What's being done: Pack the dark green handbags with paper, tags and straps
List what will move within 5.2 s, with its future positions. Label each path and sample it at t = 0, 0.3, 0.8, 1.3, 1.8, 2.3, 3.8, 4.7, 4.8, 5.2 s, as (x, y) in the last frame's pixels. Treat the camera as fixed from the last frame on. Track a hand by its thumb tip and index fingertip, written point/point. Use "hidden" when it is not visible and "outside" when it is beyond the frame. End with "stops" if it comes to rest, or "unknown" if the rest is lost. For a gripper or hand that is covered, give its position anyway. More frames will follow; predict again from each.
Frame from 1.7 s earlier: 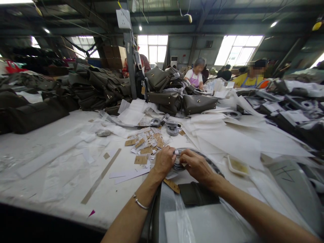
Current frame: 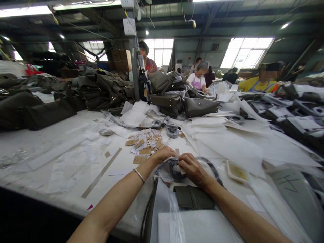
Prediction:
piece of clear tape: hidden hidden hidden hidden hidden hidden outside (178, 161) (177, 160) (176, 164)
right hand: (181, 164)/(178, 168) (180, 162)/(177, 164) (179, 162)/(183, 159) (182, 168)/(182, 167) (182, 164)/(182, 166) (188, 171)/(177, 162) outside (181, 163)/(182, 167) (178, 162)/(180, 166) (176, 162)/(181, 168)

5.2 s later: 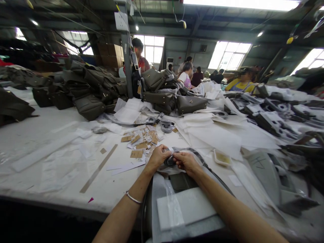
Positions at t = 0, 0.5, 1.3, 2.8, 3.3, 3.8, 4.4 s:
dark green handbag wrapped in paper: (185, 202) (185, 202) (185, 202) (185, 202) (199, 195) (208, 216) (227, 222)
coiled strap in plastic wrap: (171, 161) (169, 160) (167, 161) (176, 156) (177, 161) (182, 165) (177, 160)
left hand: (171, 152)/(169, 151) (169, 152)/(167, 151) (169, 151)/(170, 151) (175, 153)/(173, 147) (172, 158)/(173, 153) (177, 162)/(177, 160) (172, 157)/(170, 155)
right hand: (172, 153)/(176, 158) (171, 154)/(174, 159) (170, 151)/(164, 143) unknown

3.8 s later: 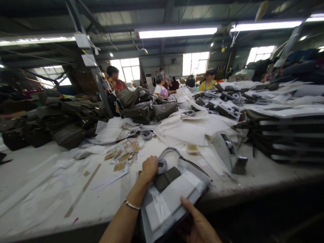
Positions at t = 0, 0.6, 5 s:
dark green handbag wrapped in paper: (172, 196) (183, 195) hidden
left hand: (155, 164)/(156, 163) (149, 161)/(149, 160) (157, 114)/(157, 116)
right hand: (184, 199)/(179, 204) (200, 197)/(195, 196) unknown

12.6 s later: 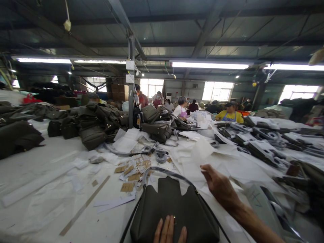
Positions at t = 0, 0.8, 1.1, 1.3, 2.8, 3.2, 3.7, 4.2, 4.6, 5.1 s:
dark green handbag with metal clasp: (173, 213) (170, 228) (171, 224) (172, 221) (172, 211) (170, 211) (173, 217) (172, 216) (172, 214) (174, 210)
white wrapping paper sheet: (200, 159) (172, 213) (172, 211) (174, 211) (172, 207) (169, 210) (173, 217) (172, 219) (172, 218) (174, 214)
left hand: (180, 229)/(183, 223) outside/(167, 235) (158, 241)/(164, 233) outside/(163, 236) (169, 226)/(173, 225) (171, 222)/(173, 223) (172, 222)/(172, 221) (167, 204)/(170, 202) (168, 196)/(166, 195) (173, 202)/(170, 199)
right hand: (204, 171)/(200, 169) (182, 230)/(169, 217) (176, 233)/(171, 211) (172, 235)/(170, 212) (177, 220)/(172, 219) (180, 217)/(176, 222) (175, 207)/(176, 214) (172, 192)/(173, 196) (175, 189)/(178, 190) (178, 185)/(181, 189)

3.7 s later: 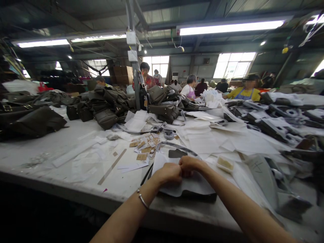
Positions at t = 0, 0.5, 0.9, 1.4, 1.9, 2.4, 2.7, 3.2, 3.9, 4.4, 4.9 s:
left hand: (179, 180)/(179, 179) (175, 169)/(177, 168) (176, 164)/(174, 163) (180, 168)/(178, 165) (181, 168)/(177, 166) (179, 166)/(176, 166) (179, 165)/(175, 164) (180, 164)/(176, 165) (177, 162)/(174, 164) (177, 163)/(175, 161) (176, 163)/(174, 156)
right hand: (181, 171)/(183, 175) (179, 161)/(180, 163) (182, 159)/(185, 160) (184, 156)/(187, 159) (182, 156)/(185, 158) (180, 161)/(180, 165) (180, 161)/(182, 166) (180, 162)/(182, 167) (181, 160)/(183, 165) (186, 156)/(190, 149) (185, 156)/(186, 149)

